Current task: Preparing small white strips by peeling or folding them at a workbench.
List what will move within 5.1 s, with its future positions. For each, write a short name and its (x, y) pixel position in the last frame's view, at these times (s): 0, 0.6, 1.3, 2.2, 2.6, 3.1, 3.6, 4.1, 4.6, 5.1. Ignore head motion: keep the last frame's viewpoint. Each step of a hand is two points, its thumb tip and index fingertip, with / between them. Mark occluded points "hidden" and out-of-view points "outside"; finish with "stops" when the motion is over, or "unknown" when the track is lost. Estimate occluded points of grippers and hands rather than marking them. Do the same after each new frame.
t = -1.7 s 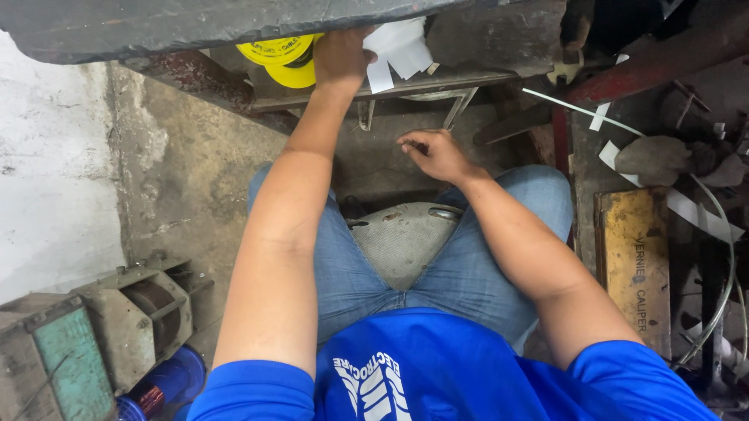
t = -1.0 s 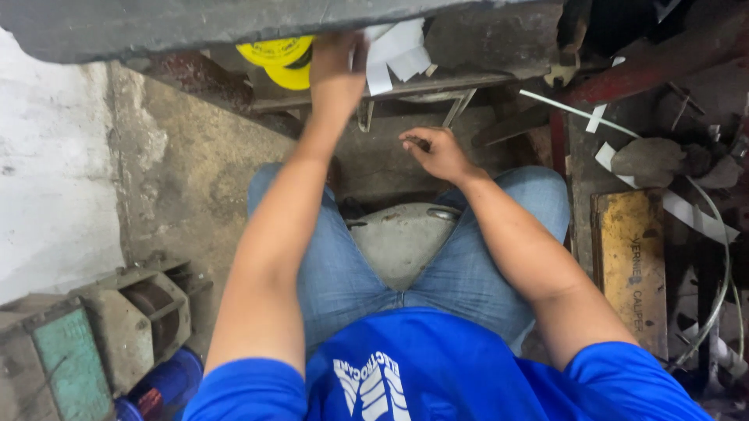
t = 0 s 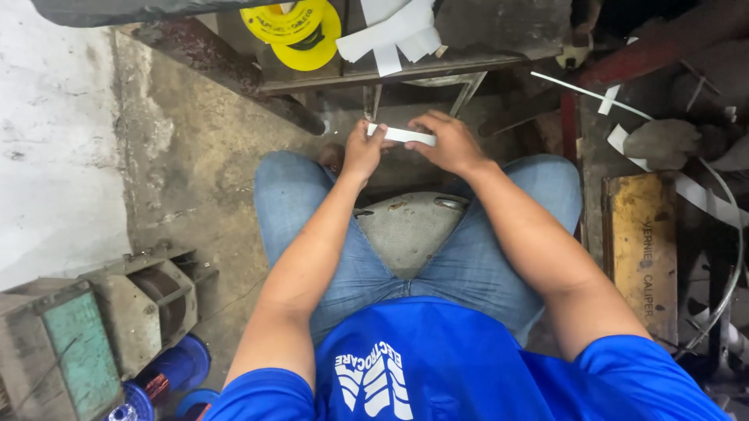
white paper strip: (401, 136) (404, 133) (407, 160) (404, 163) (404, 165) (417, 164) (407, 164) (405, 162) (404, 157) (406, 154)
left hand: (383, 124)/(382, 126) (388, 122)/(385, 123) (402, 163)/(407, 159) (396, 167)/(396, 162) (397, 167)/(400, 166) (388, 163)/(389, 163) (397, 166)/(400, 161) (394, 165)/(399, 161) (391, 162)/(397, 159) (390, 159)/(392, 155)
right hand: (409, 145)/(409, 124) (406, 142)/(408, 134) (414, 163)/(416, 166) (414, 169)/(417, 167) (409, 170)/(412, 170) (411, 161)/(412, 159) (411, 169)/(415, 164) (411, 163)/(415, 160) (415, 158)/(419, 157) (421, 154)/(427, 156)

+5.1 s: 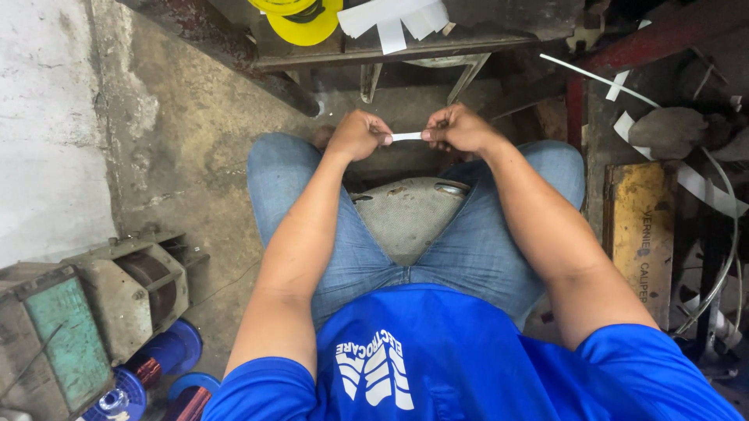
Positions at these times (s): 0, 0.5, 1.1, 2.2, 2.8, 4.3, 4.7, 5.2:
white paper strip: (406, 137) (405, 130) (409, 128) (410, 114) (422, 117) (401, 116) stops
left hand: (389, 142)/(391, 137) (386, 135)/(388, 132) (384, 131)/(388, 126) (384, 123)/(388, 111) (397, 120)/(396, 120) (394, 116)/(391, 119) (396, 126)/(397, 104) (401, 115)/(399, 117)
right hand: (421, 137)/(427, 139) (423, 131)/(430, 131) (430, 129)/(436, 126) (422, 123)/(418, 109) (403, 122)/(404, 115) (409, 118)/(412, 118) (412, 118)/(413, 111) (408, 118)/(411, 119)

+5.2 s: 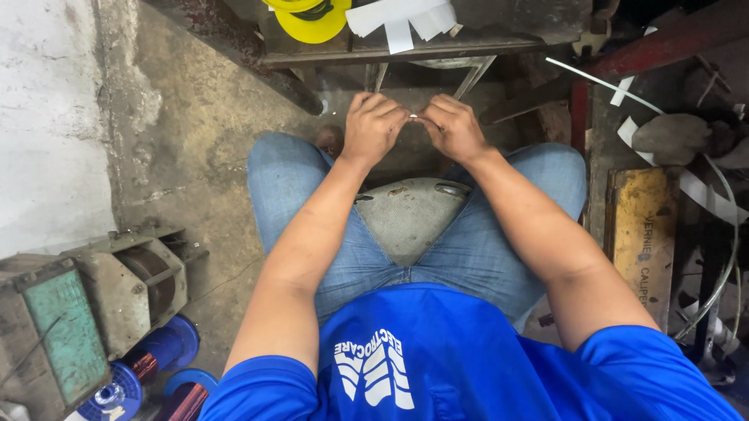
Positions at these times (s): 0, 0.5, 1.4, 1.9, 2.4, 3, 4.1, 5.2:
white paper strip: (412, 116) (407, 110) (401, 109) outside hidden hidden hidden hidden
left hand: (408, 115)/(406, 117) (405, 122)/(407, 104) (400, 115)/(397, 114) (259, 5)/outside unknown
right hand: (415, 118)/(418, 119) (418, 115)/(420, 107) (420, 114)/(423, 113) (422, 122)/(419, 99) (417, 122)/(415, 109) (419, 119)/(414, 111) (418, 117)/(412, 110) (413, 150)/(410, 151)

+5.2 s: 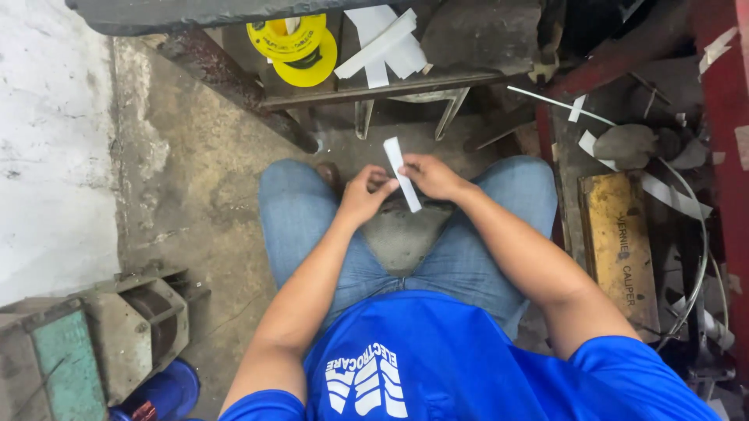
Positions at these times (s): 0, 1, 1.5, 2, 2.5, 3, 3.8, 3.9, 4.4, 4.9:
white paper strip: (403, 175) (397, 170) (397, 172) (395, 188) (404, 194) (408, 185) (403, 186) (402, 186) (403, 183) (409, 187)
left hand: (398, 182)/(388, 175) (388, 166)/(383, 164) (385, 165)/(382, 156) (394, 184)/(389, 179) (396, 189)/(399, 189) (403, 187)/(407, 186) (398, 188)/(399, 183) (400, 188)/(400, 183) (395, 184)/(396, 180) (403, 191)/(406, 186)
right hand: (401, 170)/(398, 172) (407, 176)/(411, 165) (405, 178)/(407, 171) (401, 191)/(405, 189) (407, 193)/(409, 195) (409, 189)/(412, 193) (409, 189)/(410, 191) (405, 188)/(406, 192) (408, 184)/(410, 187) (411, 189)/(416, 190)

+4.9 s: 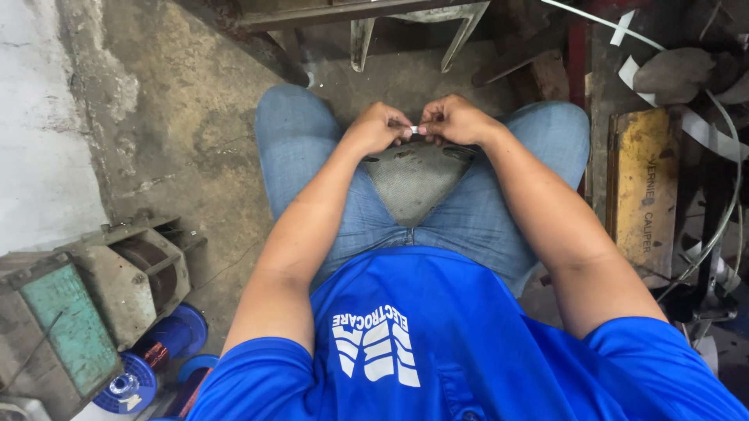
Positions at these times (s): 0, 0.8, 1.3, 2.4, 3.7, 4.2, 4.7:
white paper strip: (415, 130) (414, 134) (421, 129) (397, 110) (405, 113) (414, 116) (414, 118)
left hand: (409, 134)/(412, 129) (399, 135)/(403, 129) (393, 131)/(399, 125) (388, 116)/(391, 101) (385, 110)/(396, 109) (392, 115)/(398, 111) (395, 120)/(400, 114)
right hand: (418, 132)/(423, 133) (428, 131)/(432, 140) (445, 133)/(450, 139) (421, 114)/(418, 104) (414, 117)/(416, 117) (410, 126)/(410, 116) (407, 128)/(411, 118)

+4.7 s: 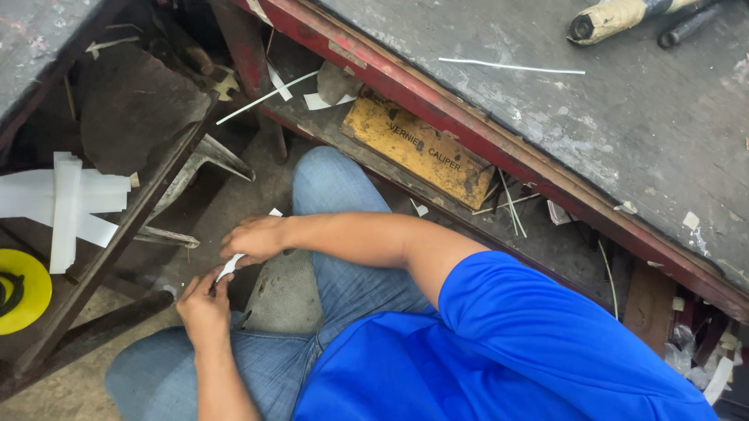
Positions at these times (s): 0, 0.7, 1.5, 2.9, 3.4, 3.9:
white paper strip: (236, 258) (231, 257) (224, 254) (207, 253) (208, 264) (199, 266)
left hand: (225, 275)/(223, 268) (218, 269)/(216, 274) (225, 259)/(203, 255) (203, 272)/(189, 268) (213, 267)/(212, 266) (198, 274)/(199, 275)
right hand: (240, 269)/(235, 259) (230, 264)/(234, 257) (237, 246)/(231, 239) (222, 246)/(212, 240) (217, 262)/(213, 260) (215, 255)/(205, 249)

